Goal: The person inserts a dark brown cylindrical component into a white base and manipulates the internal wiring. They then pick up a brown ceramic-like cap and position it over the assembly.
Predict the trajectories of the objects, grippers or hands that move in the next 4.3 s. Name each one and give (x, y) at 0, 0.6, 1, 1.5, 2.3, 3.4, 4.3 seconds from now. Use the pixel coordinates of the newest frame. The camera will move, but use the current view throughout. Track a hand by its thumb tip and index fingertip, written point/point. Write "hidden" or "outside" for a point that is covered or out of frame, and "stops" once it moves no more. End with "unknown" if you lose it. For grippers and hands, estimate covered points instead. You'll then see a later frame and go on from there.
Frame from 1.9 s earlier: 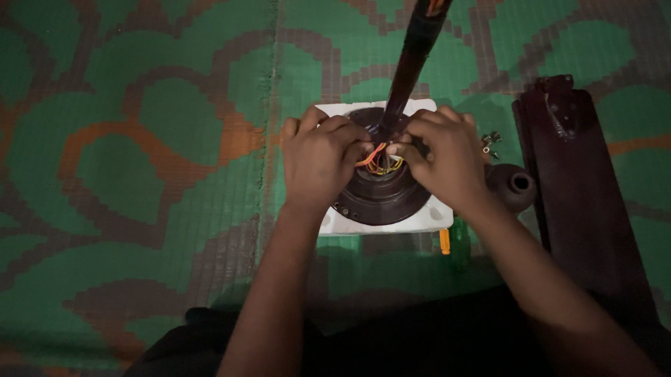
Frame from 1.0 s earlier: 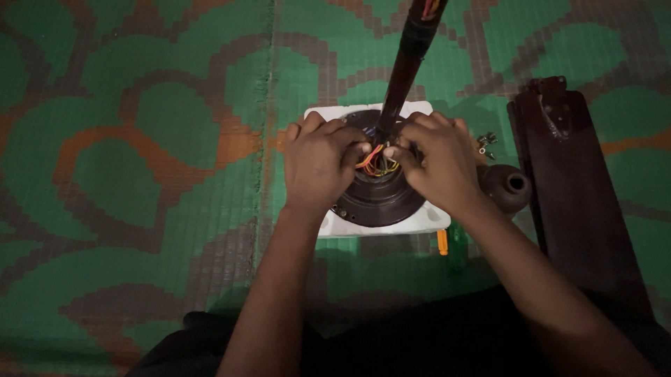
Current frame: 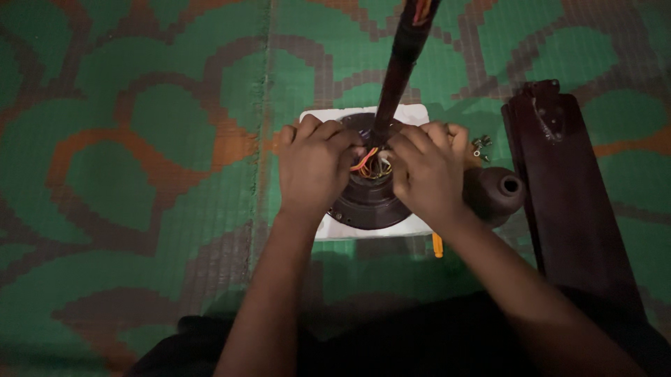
small metal pin: hidden hidden hidden hidden (402, 153) (385, 155) (361, 151)
left hand: (362, 147)/(356, 140) (363, 148)/(358, 146) (363, 150)/(351, 138) (343, 143)/(351, 133) (352, 148)/(342, 160) (342, 150)/(345, 142) (355, 157)/(353, 142)
right hand: (396, 153)/(393, 143) (384, 156)/(392, 144) (442, 137)/(443, 131) (446, 162)/(434, 139) (400, 166)/(401, 145) (376, 163)/(389, 123) (373, 159)/(374, 127)

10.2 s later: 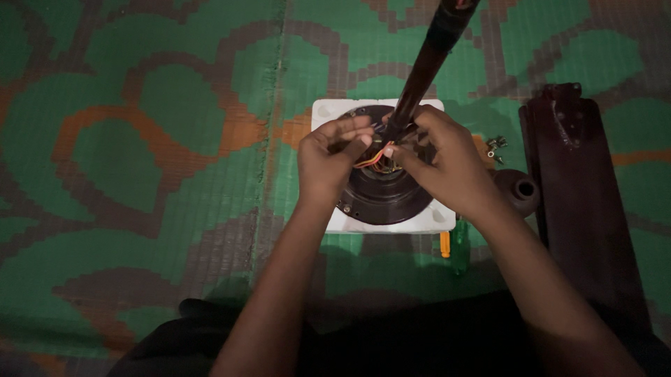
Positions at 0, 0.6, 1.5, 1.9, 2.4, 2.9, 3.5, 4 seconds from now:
left hand: (368, 139)/(365, 120) (368, 144)/(367, 133) (370, 150)/(360, 114) (366, 146)/(368, 130) (369, 150)/(371, 123) (371, 140)/(361, 130) (373, 140)/(363, 125) (352, 139)/(365, 123)

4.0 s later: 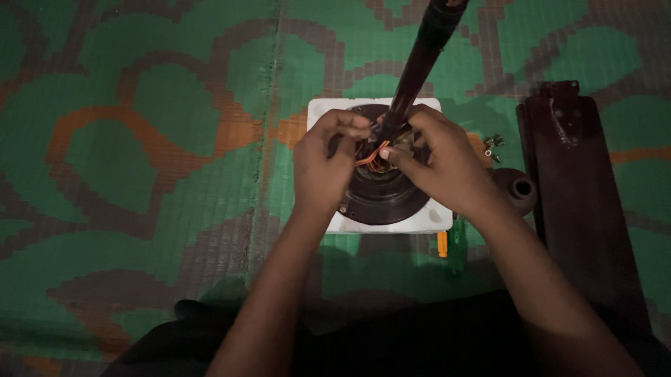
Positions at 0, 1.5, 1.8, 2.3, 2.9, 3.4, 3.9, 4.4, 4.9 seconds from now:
left hand: (347, 138)/(360, 122) (370, 148)/(363, 136) (369, 146)/(365, 125) (369, 145)/(366, 108) (370, 152)/(368, 136) stops
right hand: (385, 155)/(388, 131) (392, 153)/(398, 132) (392, 154)/(399, 132) (394, 157)/(404, 131) (392, 157)/(404, 135) (395, 151)/(401, 134) (395, 151)/(405, 144) (390, 147)/(399, 138) (390, 147)/(400, 139)

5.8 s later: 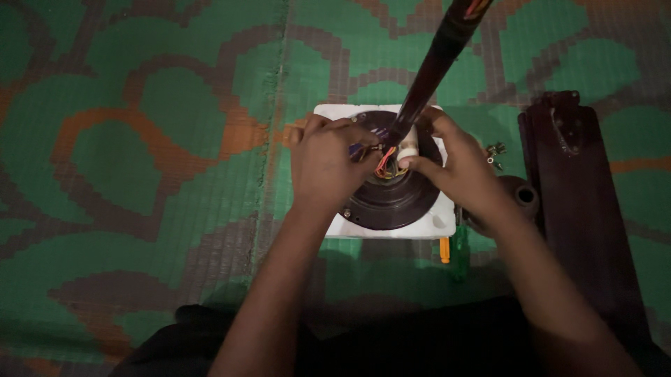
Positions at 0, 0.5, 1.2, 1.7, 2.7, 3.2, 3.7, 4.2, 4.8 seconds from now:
brown bell-shaped cap: (515, 199) (515, 199) (515, 199) (515, 199) (535, 202) hidden hidden outside outside
left hand: (377, 157)/(373, 140) (378, 157)/(373, 140) (373, 155)/(371, 139) (375, 153)/(373, 137) (375, 152)/(372, 137) (386, 120)/(398, 111) (387, 130)/(398, 129) (389, 128)/(400, 126) (390, 128)/(390, 117)
right hand: (398, 163)/(413, 108) (401, 167)/(407, 118) (453, 132)/(461, 119) (475, 161)/(474, 150) (494, 207)/(510, 155) (560, 120)/(628, 20) (658, 78)/outside (544, 33)/outside (449, 58)/outside

